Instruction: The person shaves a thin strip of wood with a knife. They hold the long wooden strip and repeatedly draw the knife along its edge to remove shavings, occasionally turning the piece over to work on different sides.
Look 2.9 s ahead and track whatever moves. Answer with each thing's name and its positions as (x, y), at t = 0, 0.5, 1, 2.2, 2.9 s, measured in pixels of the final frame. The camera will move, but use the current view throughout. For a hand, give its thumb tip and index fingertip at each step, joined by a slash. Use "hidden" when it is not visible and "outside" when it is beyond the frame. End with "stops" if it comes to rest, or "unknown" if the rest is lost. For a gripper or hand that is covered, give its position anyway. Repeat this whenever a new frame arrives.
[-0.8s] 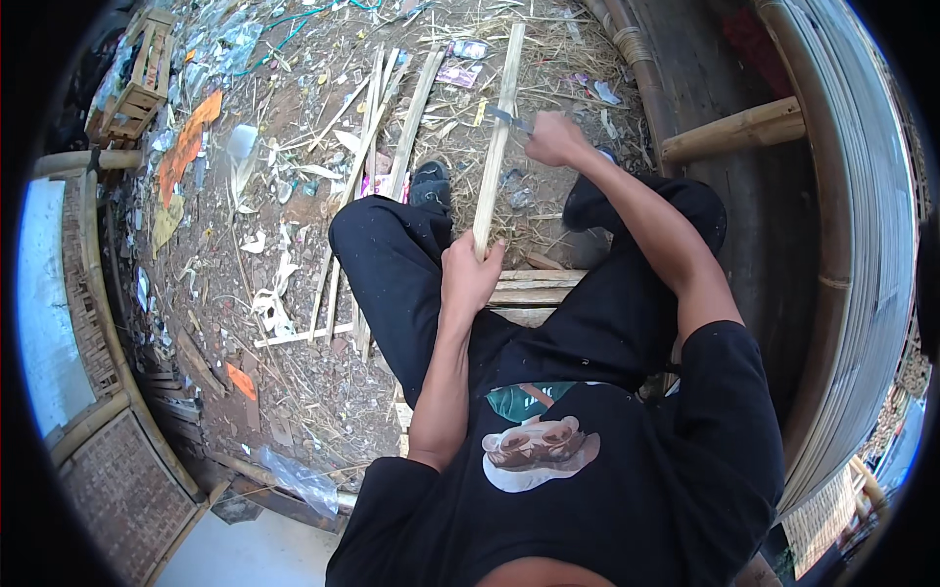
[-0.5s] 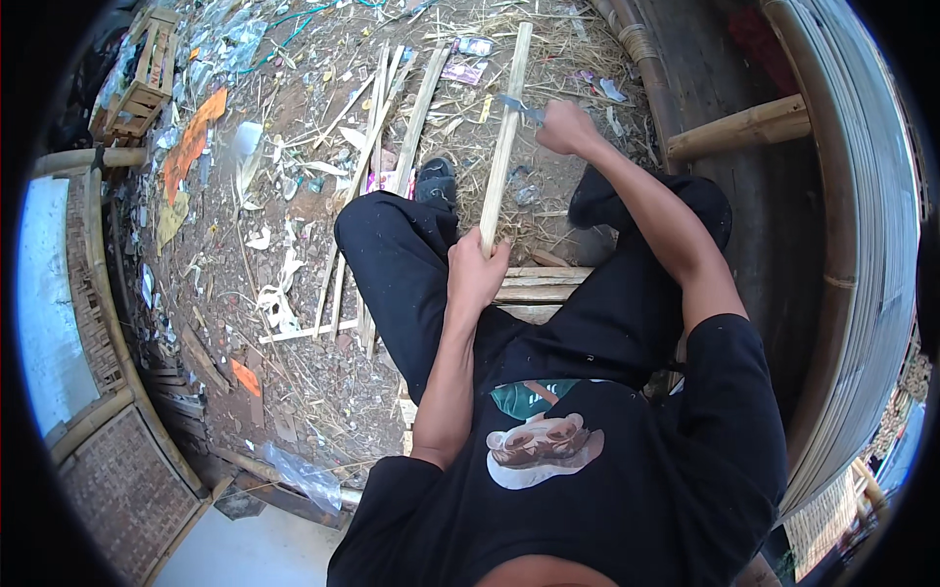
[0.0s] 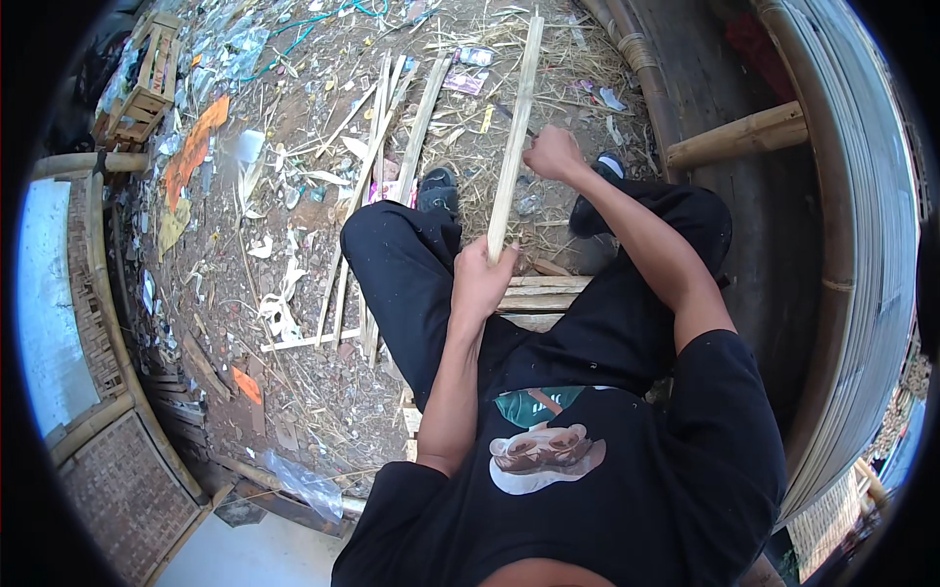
long pale wooden strip: (511, 164) (501, 168) (514, 167) (502, 176) (505, 202)
knife with pink handle: (530, 132) (525, 129) (576, 49) (518, 154) (557, 104)
left hand: (517, 240)/(508, 249) (511, 231)/(508, 248) (522, 238)/(512, 259) (512, 238)/(500, 245) (490, 267)/(495, 280)
right hand: (530, 150)/(541, 147) (522, 147)/(536, 153) (570, 65)/(577, 76) (531, 174)/(538, 173) (523, 94)/(516, 103)

